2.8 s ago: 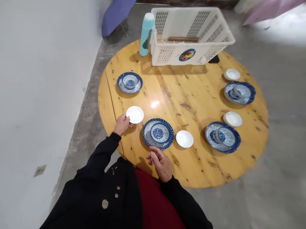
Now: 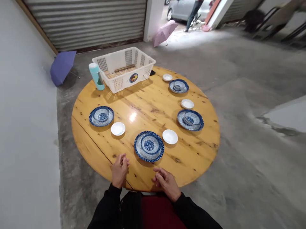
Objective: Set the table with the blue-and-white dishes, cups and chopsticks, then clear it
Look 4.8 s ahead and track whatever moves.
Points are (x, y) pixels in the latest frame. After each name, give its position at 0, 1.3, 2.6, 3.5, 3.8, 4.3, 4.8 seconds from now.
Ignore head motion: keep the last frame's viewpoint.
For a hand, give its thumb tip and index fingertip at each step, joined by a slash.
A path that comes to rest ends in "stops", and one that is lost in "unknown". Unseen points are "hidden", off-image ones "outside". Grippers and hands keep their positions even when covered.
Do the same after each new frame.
left hand: (126, 157)/(126, 156) (260, 176)/(257, 178) (275, 101)/(272, 103) (238, 70)/(236, 72) (226, 67)/(224, 69) (217, 64)/(216, 65) (192, 58)/(191, 59)
right hand: (155, 173)/(153, 171) (290, 197)/(271, 193) (284, 104)/(272, 108) (247, 75)/(243, 82) (237, 65)/(231, 72) (220, 62)/(214, 69) (195, 57)/(192, 62)

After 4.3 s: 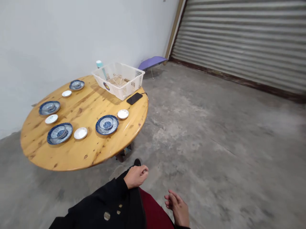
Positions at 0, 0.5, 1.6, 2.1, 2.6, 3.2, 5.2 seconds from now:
left hand: (146, 173)/(149, 174) (149, 129)/(152, 131) (129, 119)/(130, 126) (127, 114)/(128, 121) (126, 115)/(128, 122) (128, 117)/(129, 124) (139, 108)/(138, 107)
right hand: (170, 192)/(169, 191) (170, 141)/(171, 144) unknown

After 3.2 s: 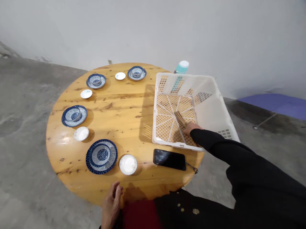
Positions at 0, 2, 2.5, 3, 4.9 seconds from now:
bunch of wooden chopsticks: (182, 122) (146, 195) outside (98, 224) (100, 208)
left hand: (120, 186)/(120, 184) (145, 201)/(147, 194) unknown
right hand: (183, 132)/(188, 126) (131, 186)/(135, 189) (99, 210)/(111, 212) (92, 208)/(104, 210) (106, 202)/(114, 203)

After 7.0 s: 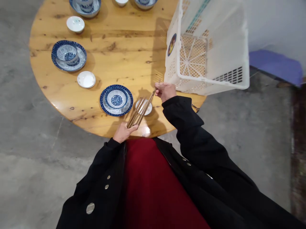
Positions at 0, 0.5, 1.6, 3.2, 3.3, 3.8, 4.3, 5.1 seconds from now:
bunch of wooden chopsticks: (135, 114) (131, 113) (136, 115) (128, 113) (128, 114) (125, 115) stops
left hand: (138, 126)/(136, 130) (138, 122)/(137, 126) (142, 125)/(141, 130) (133, 124)/(133, 125) (133, 124)/(133, 125) stops
right hand: (152, 83)/(158, 87) (144, 87)/(150, 89) (141, 88)/(147, 90) (148, 102)/(151, 105) (146, 105)/(148, 107) (140, 107)/(145, 105) stops

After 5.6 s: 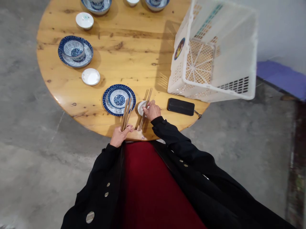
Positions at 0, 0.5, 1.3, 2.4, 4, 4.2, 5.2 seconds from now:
bunch of wooden chopsticks: (127, 114) (127, 113) (122, 118) (124, 125) (118, 118) (119, 118) (123, 118)
left hand: (132, 126)/(132, 128) (133, 124)/(134, 125) (133, 126)/(132, 118) (134, 128)/(132, 126) unknown
right hand: (144, 107)/(147, 105) (144, 106)/(148, 105) (120, 122)/(115, 122) (123, 130)/(119, 126) (122, 118)/(120, 114) (126, 110)/(121, 107) (117, 115)/(117, 113)

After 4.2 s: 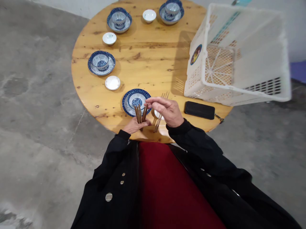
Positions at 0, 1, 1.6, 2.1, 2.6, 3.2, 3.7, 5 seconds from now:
bunch of wooden chopsticks: (141, 116) (145, 116) (144, 117) (147, 115) (141, 117) (141, 129) (144, 152) (77, 164)
pair of wooden chopsticks: hidden hidden hidden hidden (234, 109) (200, 124) (202, 127) (103, 150)
left hand: (151, 124)/(150, 124) (154, 125)/(152, 127) (153, 127)/(152, 128) (152, 126)/(151, 127) (149, 125)/(148, 128) (157, 137)/(155, 139) (163, 157)/(162, 157) (85, 173)/(92, 165)
right hand: (151, 105)/(145, 104) (145, 109)/(143, 108) (138, 113)/(140, 112) unknown

